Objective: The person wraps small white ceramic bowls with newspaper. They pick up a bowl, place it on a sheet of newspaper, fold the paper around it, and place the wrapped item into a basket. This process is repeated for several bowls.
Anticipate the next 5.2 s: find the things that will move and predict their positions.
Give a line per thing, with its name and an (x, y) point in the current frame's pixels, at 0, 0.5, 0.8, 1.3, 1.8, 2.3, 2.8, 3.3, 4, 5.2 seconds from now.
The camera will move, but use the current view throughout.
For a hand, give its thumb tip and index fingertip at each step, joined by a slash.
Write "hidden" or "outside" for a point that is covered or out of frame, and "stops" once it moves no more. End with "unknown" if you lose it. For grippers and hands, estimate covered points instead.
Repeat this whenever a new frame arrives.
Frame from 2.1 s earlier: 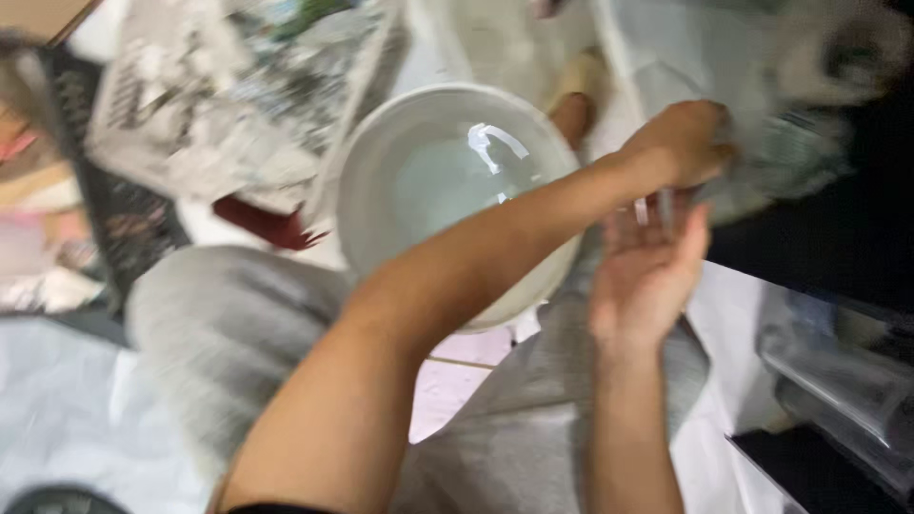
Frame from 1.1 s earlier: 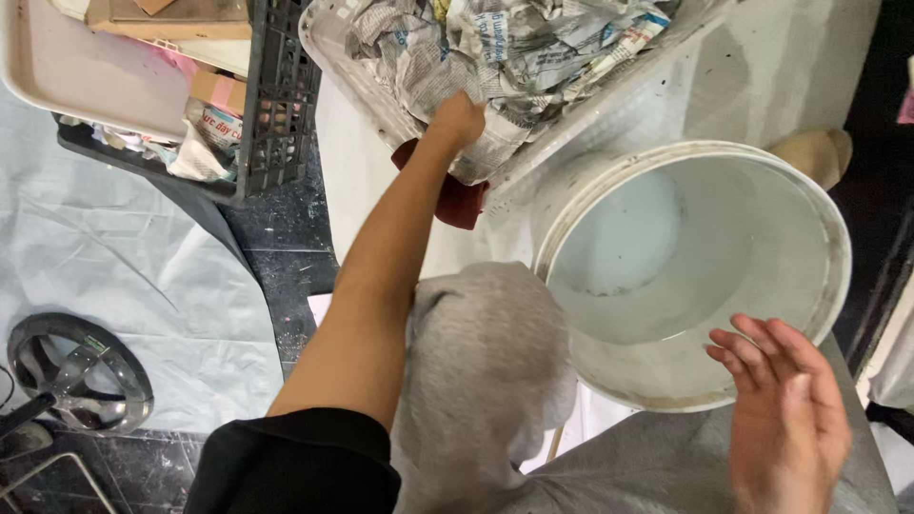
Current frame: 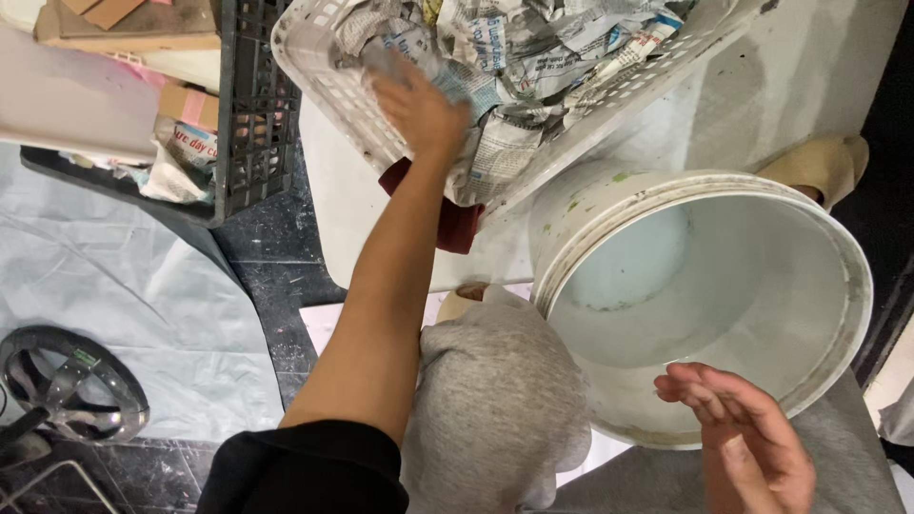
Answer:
newspaper sheet with blue headline: hidden hidden hidden hidden (480, 133) (380, 47) (612, 272) outside outside outside
left hand: (453, 102)/(389, 49) (446, 85)/(430, 76) (486, 61)/(477, 78) (505, 72)/(462, 69) (479, 104)/(452, 87) (343, 33)/(334, 29) (492, 341)/(500, 303) outside outside outside
right hand: (728, 423)/(709, 374) (727, 429)/(714, 377) (732, 436)/(720, 384) (721, 434)/(710, 384) (705, 425)/(699, 372) (702, 410)/(703, 367) outside outside outside outside

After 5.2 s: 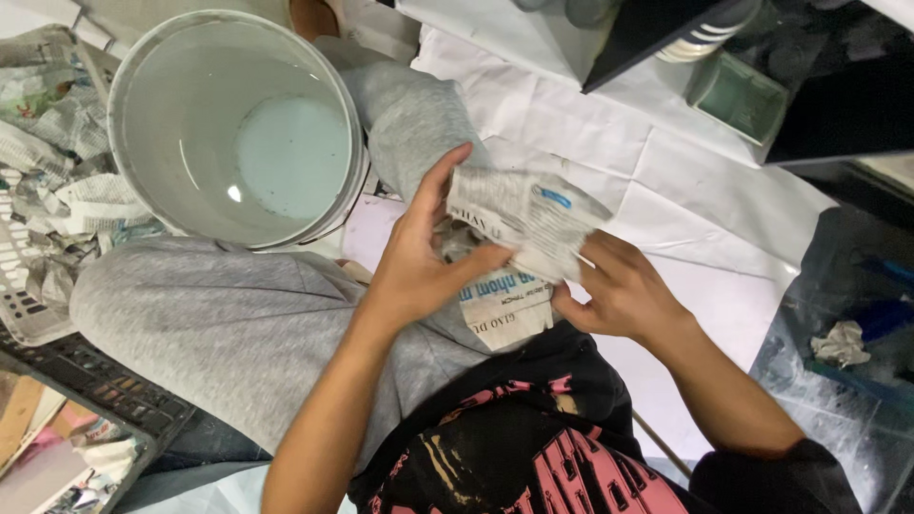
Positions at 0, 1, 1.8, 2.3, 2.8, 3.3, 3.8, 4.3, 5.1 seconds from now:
newspaper sheet with blue headline: (517, 250) (505, 258) (537, 256) (519, 242) (487, 222) (477, 224) (485, 192) (491, 192) (500, 199)
small white ceramic bowl: hidden hidden outside outside (692, 86) (532, 216) (494, 229) (489, 225) (485, 225)
left hand: (483, 253)/(461, 159) (483, 269)/(466, 173) (512, 248)/(509, 199) (503, 251)/(495, 191) (465, 247)/(461, 183) (469, 255)/(454, 180) (435, 227)/(415, 179) (445, 223)/(437, 192) (453, 231)/(447, 192)
right hand: (563, 279)/(561, 263) (556, 211)/(573, 135) outside/(699, 28) (732, 6)/(717, 31) (693, 117)/(685, 139) (561, 233)/(536, 219) (522, 233)/(513, 248) (518, 229)/(515, 248) (540, 224)/(542, 211)

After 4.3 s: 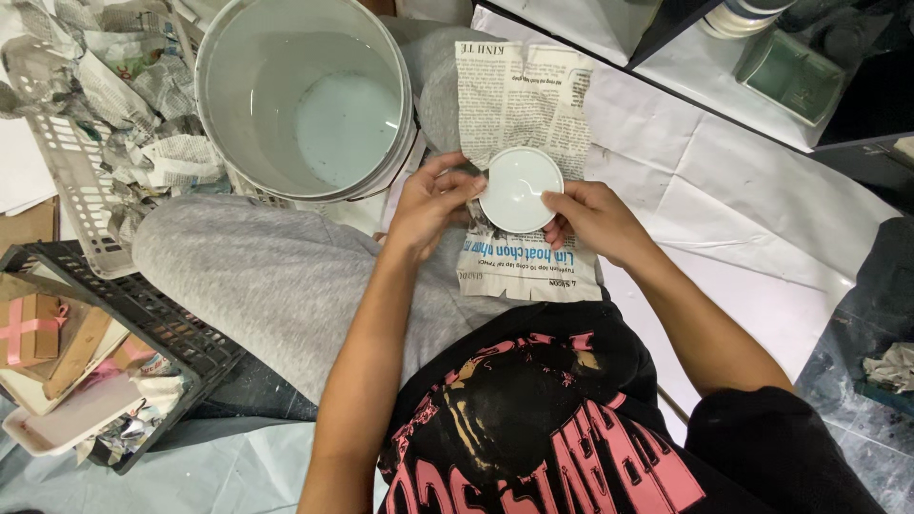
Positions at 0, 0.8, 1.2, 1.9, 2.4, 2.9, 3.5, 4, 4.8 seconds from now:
newspaper sheet with blue headline: (524, 157) (532, 164) (535, 190) (521, 229) (536, 240) (536, 236) (502, 242) (511, 236) (514, 217)
small white ceramic bowl: (520, 190) (516, 189) (508, 189) (510, 204) (514, 210) (524, 205) hidden hidden hidden
left hand: (478, 183)/(471, 157) (485, 192)/(481, 155) (483, 193)/(484, 152) (488, 192)/(493, 185) (491, 197)/(512, 182) (483, 197)/(480, 156) (490, 203)/(481, 192) (473, 215)/(498, 194) (504, 222)/(491, 209)
right hand: (547, 195)/(544, 215) (570, 190)/(573, 179) (549, 185)/(544, 178) (545, 188)/(523, 166) (549, 194)/(522, 185) (556, 190)/(542, 186) (540, 224)/(532, 220) (557, 232)/(526, 207) (529, 231)/(527, 218)

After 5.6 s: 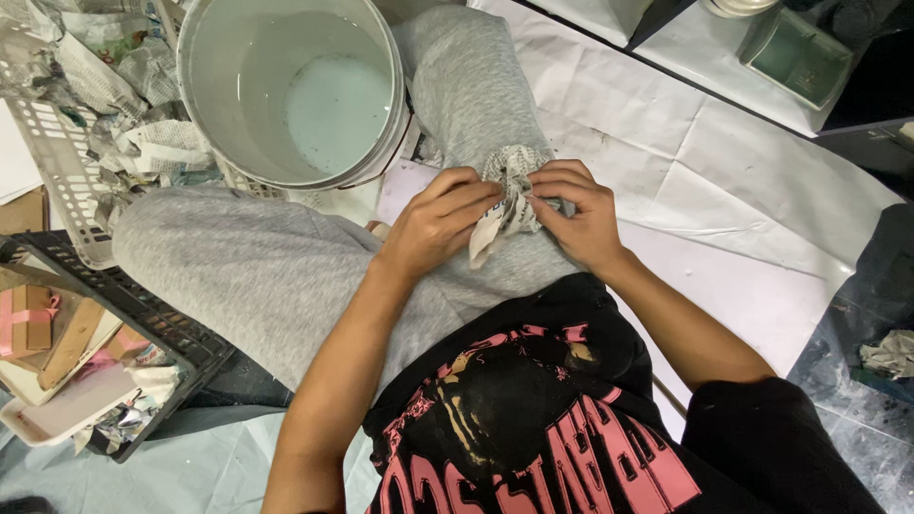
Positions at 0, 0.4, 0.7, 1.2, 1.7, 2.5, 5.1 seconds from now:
newspaper sheet with blue headline: (510, 200) (517, 186) (517, 188) (516, 194) (487, 189) (382, 123) hidden
left hand: (491, 221)/(501, 197) (510, 212)/(500, 197) (512, 196)/(491, 170) (513, 192)/(505, 177) (473, 185)/(480, 176) (329, 83)/(355, 119) (168, 161)/(129, 156)
right hand: (530, 203)/(530, 193) (537, 208)/(530, 192) (529, 209)/(531, 197) (536, 230)/(536, 202) (499, 225)/(478, 209) (364, 94)/(376, 105) (305, 17)/outside

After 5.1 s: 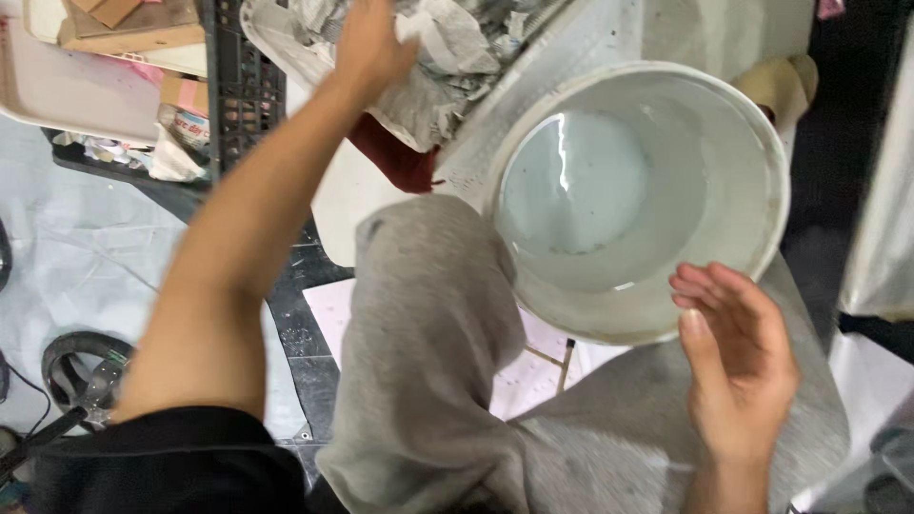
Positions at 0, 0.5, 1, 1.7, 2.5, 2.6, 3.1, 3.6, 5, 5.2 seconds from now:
crumpled newspaper with green-yellow picture: hidden hidden hidden hidden (339, 30) (328, 46) (326, 121) (268, 52) hidden hidden
newspaper sheet with red lettering and photo: hidden hidden hidden hidden hidden hidden (484, 78) (614, 10) (389, 34) (465, 30)
left hand: (417, 34)/outside (381, 11)/(376, 8) outside (428, 7)/outside (371, 103)/(369, 100) (357, 116)/(356, 119) (314, 155)/(324, 177) (357, 44)/(366, 24) (362, 156)/(387, 92) (433, 178)/(477, 124)
right hand: (687, 310)/(718, 266) (645, 292)/(662, 261) (645, 295)/(659, 267) (518, 169)/(519, 139) (546, 203)/(540, 190) (524, 212)/(517, 199) (480, 136)/(453, 119) (596, 30)/(592, 21) (487, 87)/(499, 54) (503, 116)/(521, 59)

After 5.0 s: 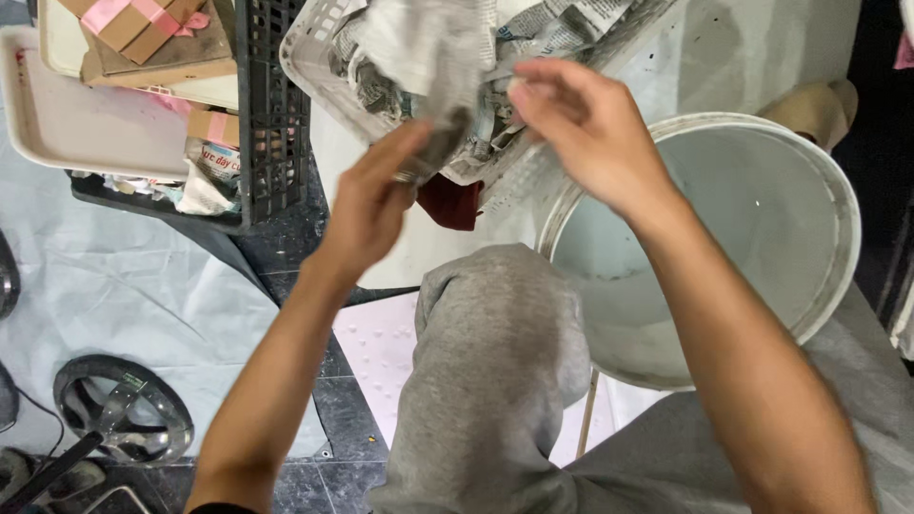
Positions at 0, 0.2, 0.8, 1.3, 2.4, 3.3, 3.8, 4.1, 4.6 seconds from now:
newspaper sheet with red lettering and photo: (426, 64) (510, 57) (822, 317) outside outside outside outside outside outside
left hand: (401, 184)/(428, 120) (477, 201)/(525, 146) (705, 386)/(731, 302) outside/(775, 493) (654, 512)/(707, 482) outside outside outside outside
right hand: (525, 107)/(530, 73) (552, 137)/(563, 80) (839, 330)/(854, 288) outside outside outside outside outside outside

